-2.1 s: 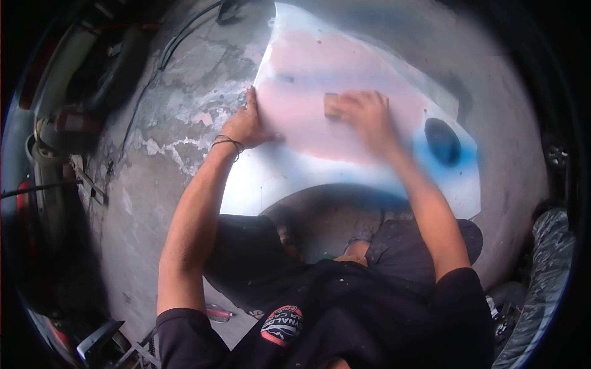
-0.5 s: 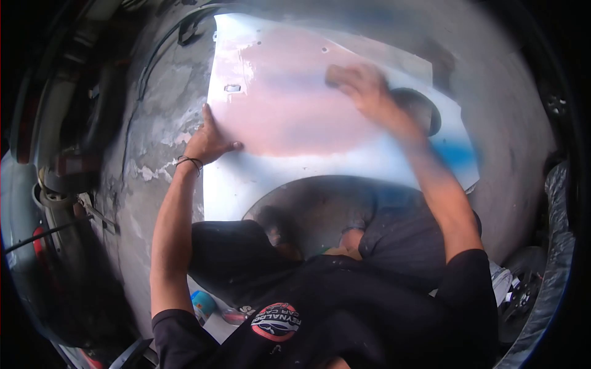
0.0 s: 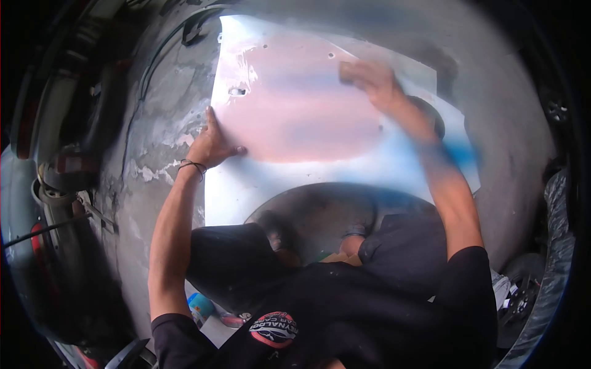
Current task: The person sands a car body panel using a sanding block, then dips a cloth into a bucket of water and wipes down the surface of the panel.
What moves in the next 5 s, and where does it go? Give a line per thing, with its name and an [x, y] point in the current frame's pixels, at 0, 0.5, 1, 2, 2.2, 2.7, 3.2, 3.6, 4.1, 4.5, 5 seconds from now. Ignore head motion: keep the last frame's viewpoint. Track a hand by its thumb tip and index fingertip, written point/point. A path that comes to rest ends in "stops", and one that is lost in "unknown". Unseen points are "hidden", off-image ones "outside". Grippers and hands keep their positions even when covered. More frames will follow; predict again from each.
sanding block: [352, 73] [307, 84] [266, 89] [255, 81] [216, 80] [232, 67] [244, 65] [248, 57] [240, 69] [269, 79] [359, 83]
left hand: [241, 149]/[205, 109] [241, 149]/[204, 109] [241, 151]/[203, 111] [241, 151]/[204, 111] [239, 150]/[203, 110] [239, 152]/[203, 111] [239, 151]/[203, 111] [240, 151]/[205, 110] [242, 151]/[205, 109] [241, 151]/[204, 110] [241, 137]/[205, 105]
right hand: [358, 80]/[344, 71] [310, 88]/[300, 80] [271, 92]/[261, 86] [262, 88]/[252, 81] [228, 86]/[218, 80] [243, 74]/[234, 68] [255, 73]/[244, 68] [258, 66]/[248, 59] [249, 76]/[238, 70] [280, 82]/[263, 77] [364, 89]/[352, 78]

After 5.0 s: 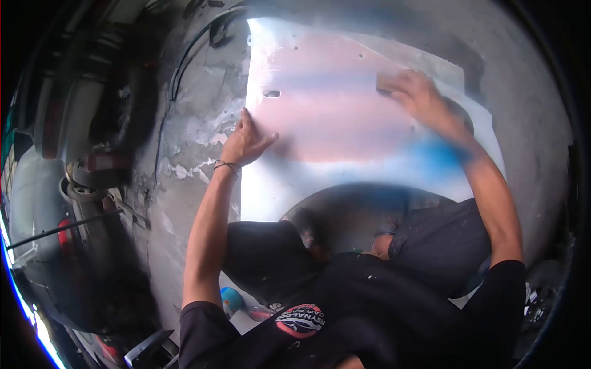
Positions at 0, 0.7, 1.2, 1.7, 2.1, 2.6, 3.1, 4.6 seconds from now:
sanding block: [389, 85] [460, 36] [439, 24] [417, 13] [372, 114] [337, 154] [316, 158] [348, 150]
left hand: [277, 138]/[240, 107] [420, 96]/[389, 69] [322, 80]/[293, 64] [402, 125]/[392, 96] [347, 99]/[369, 80] [328, 135]/[333, 107] [315, 140]/[318, 127] [365, 151]/[351, 120]
right hand: [394, 91]/[382, 80] [464, 42]/[458, 22] [463, 38]/[460, 16] [416, 18]/[412, 2] [403, 91]/[365, 92] [488, 237]/[482, 235] [458, 244]/[457, 239] [476, 260]/[477, 254]

